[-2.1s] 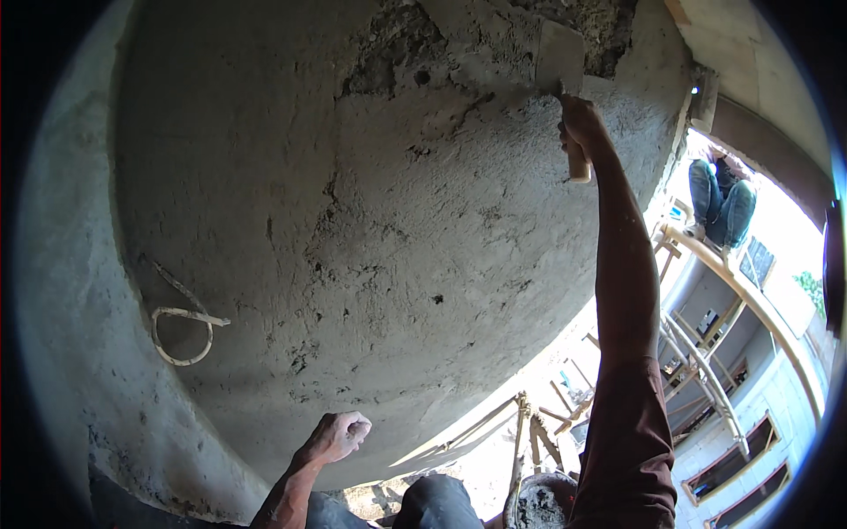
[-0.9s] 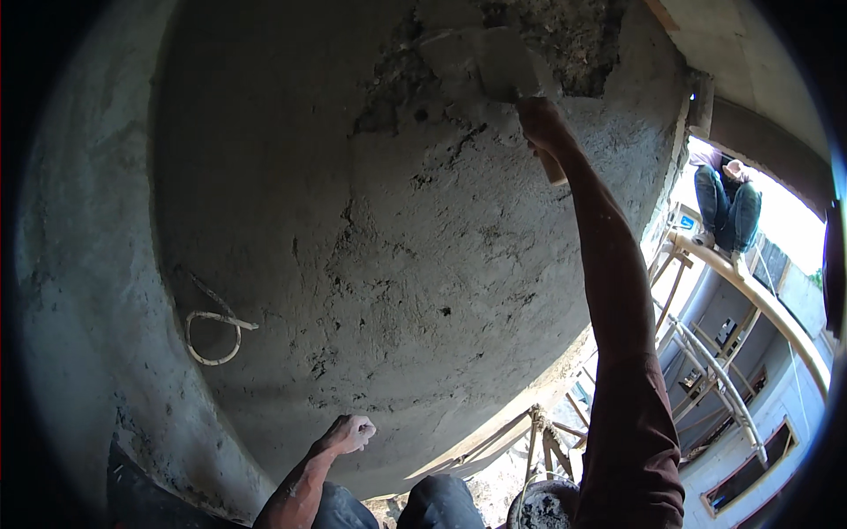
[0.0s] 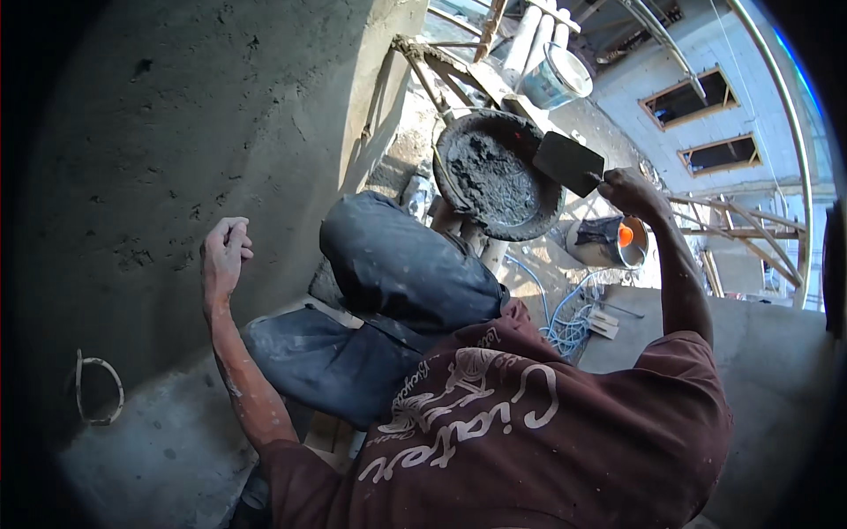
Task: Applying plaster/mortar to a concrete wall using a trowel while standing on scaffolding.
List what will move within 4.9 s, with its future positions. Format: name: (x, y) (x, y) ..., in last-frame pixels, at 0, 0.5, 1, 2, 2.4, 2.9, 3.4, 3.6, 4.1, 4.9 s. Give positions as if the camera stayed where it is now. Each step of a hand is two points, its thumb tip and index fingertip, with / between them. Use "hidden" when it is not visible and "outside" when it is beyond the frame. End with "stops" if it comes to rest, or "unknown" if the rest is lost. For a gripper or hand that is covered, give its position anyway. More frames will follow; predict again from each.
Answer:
steel trowel with wooden handle: (574, 167) (523, 214) (528, 96) hidden (50, 157) hidden hidden hidden (575, 140) (521, 191)
left hand: (244, 221)/(250, 221) (261, 215)/(265, 218) (262, 206)/(266, 212) (215, 245)/(225, 245) (233, 261)/(239, 256) (252, 214)/(250, 213) (251, 221)/(250, 220) (247, 235)/(248, 236) (251, 237)/(254, 239) (253, 238)/(257, 241)
right hand: (602, 183)/(609, 188) (541, 227)/(548, 239) (530, 144)/(518, 149) unknown

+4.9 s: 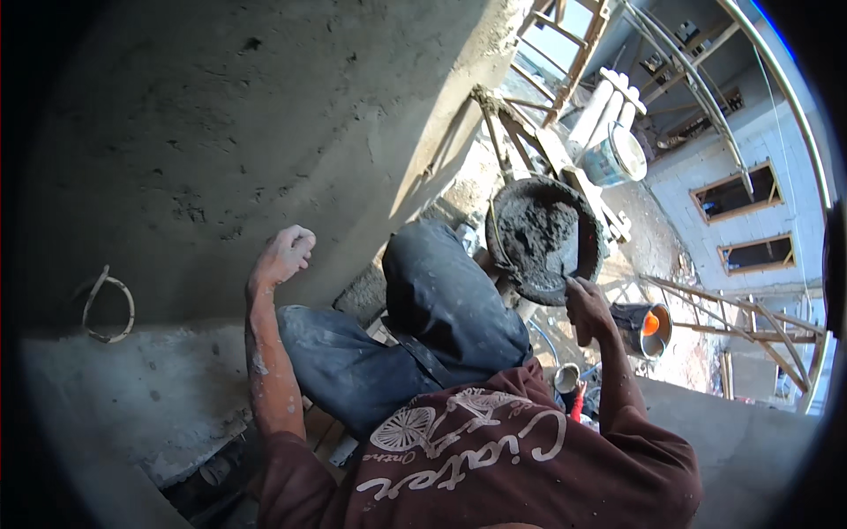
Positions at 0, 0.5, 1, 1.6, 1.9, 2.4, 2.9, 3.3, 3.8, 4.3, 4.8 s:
steel trowel with wooden handle: (562, 261) (543, 162) outside (232, 122) hidden hidden hidden hidden hidden hidden (387, 12)
left hand: (314, 234)/(315, 238) (324, 238)/(320, 234) (285, 310)/(267, 304) (282, 301)/(274, 297) (318, 239)/(315, 237) (321, 238)/(319, 235) (318, 243)/(317, 242) (328, 259)/(324, 253) (312, 268)/(305, 260) (290, 282)/(287, 275) (288, 294)/(283, 286)
right hand: (572, 278)/(573, 294) (561, 213)/(568, 212) (244, 471)/(230, 456) (267, 140)/(279, 152) unknown

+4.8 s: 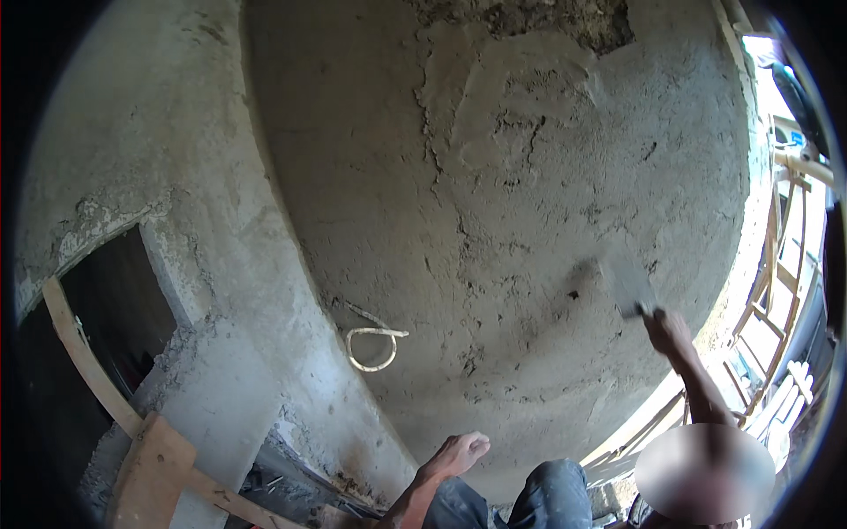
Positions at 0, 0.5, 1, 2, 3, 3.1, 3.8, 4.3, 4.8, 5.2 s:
steel trowel with wooden handle: (633, 291) (707, 510) (680, 522) (532, 217) (540, 103) (555, 99) (558, 114) (500, 115) (519, 83) (631, 208)
left hand: (483, 442)/(481, 437) (507, 439)/(498, 436) (520, 442)/(509, 440) (514, 442)/(509, 438) (514, 439)/(508, 437) (510, 439)/(504, 436) (499, 436)/(493, 435) stops
right hand: (646, 312)/(655, 321) outside outside (567, 279)/(570, 274) (566, 127)/(577, 138) (578, 121)/(588, 136) (587, 133)/(598, 139) (510, 136)/(514, 155) (537, 97)/(551, 116) (644, 226)/(653, 251)

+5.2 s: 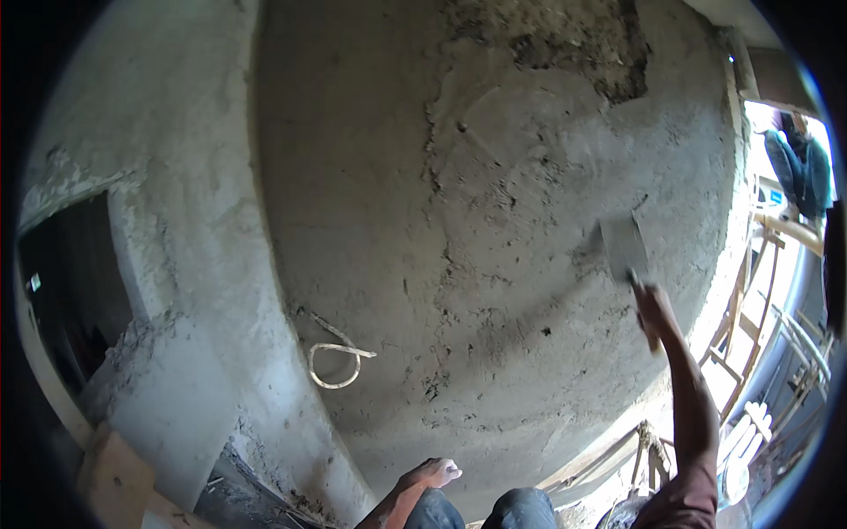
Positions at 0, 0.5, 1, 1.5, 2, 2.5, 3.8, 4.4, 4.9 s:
steel trowel with wooden handle: (626, 258) outside outside outside (663, 520) hidden outside outside (772, 387)
left hand: (460, 469)/(452, 468) (467, 472)/(459, 468) (486, 469)/(476, 464) (483, 476)/(471, 471) (488, 473)/(477, 470) (481, 476)/(470, 474) (474, 472)/(467, 469) (475, 486)/(468, 480) (475, 479)/(468, 475)
right hand: (636, 277)/(640, 302) outside outside outside outside unknown

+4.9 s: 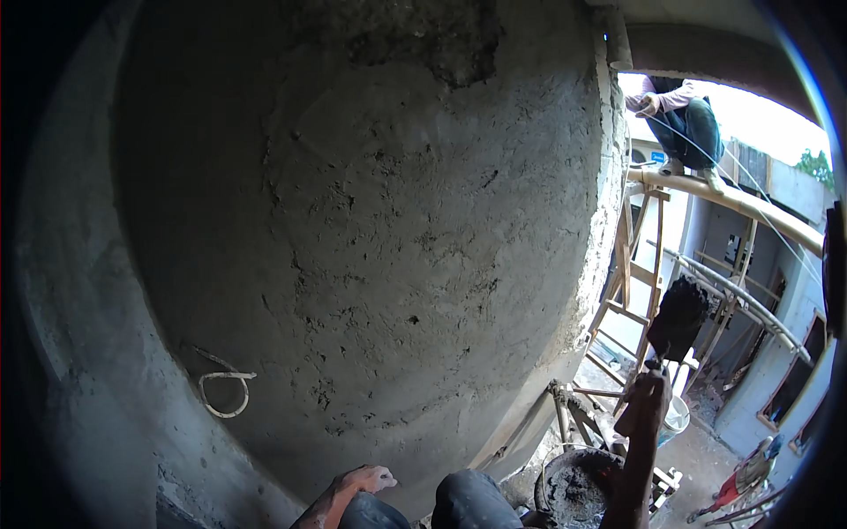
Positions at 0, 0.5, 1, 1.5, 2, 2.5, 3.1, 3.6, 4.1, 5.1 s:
steel trowel with wooden handle: (675, 331) (690, 79) (485, 286) (580, 503) (583, 502) (680, 304) (360, 130) (475, 122) (484, 71) (481, 107)
left hand: (396, 480)/(389, 478) (388, 471)/(383, 473) (378, 483)/(374, 484) (394, 474)/(391, 474) (393, 471)/(388, 470) (397, 476)/(390, 471) (382, 471)/(377, 471) (379, 470)/(374, 471) (389, 473)/(383, 477) (399, 470)/(394, 473)
right hand: (657, 369)/(649, 364) (625, 104)/(638, 101) (505, 340)/(507, 338) (587, 513)/(593, 523) (584, 517)/(584, 524) (654, 341)/(648, 338) (396, 181)/(399, 170) (481, 153)/(488, 156) (497, 87)/(501, 103) (499, 123)/(500, 135)

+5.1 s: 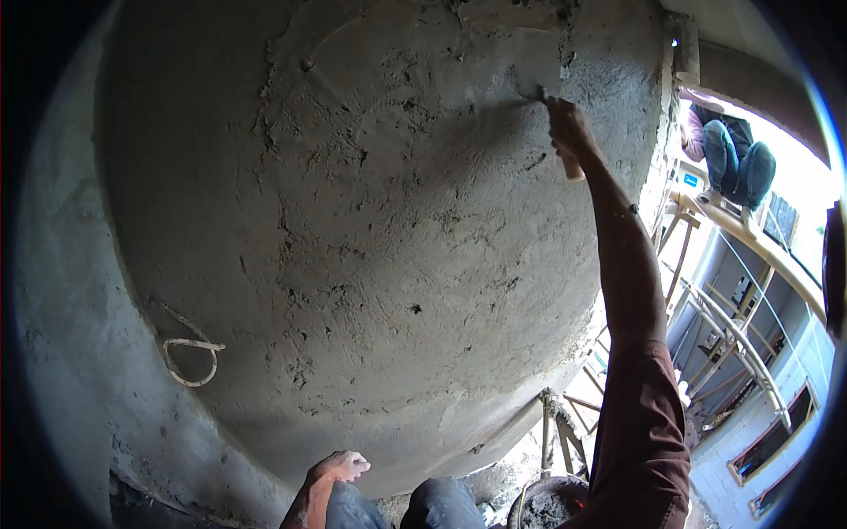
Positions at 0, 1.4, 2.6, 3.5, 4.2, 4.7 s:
steel trowel with wooden handle: (537, 74) (402, 78) outside (558, 517) hidden hidden
left hand: (370, 461)/(365, 462) (377, 457)/(371, 456) (355, 459)/(351, 453) stops
right hand: (557, 96)/(554, 111) (411, 119)/(418, 134) outside outside (803, 259)/(803, 267) (713, 35)/(735, 49)

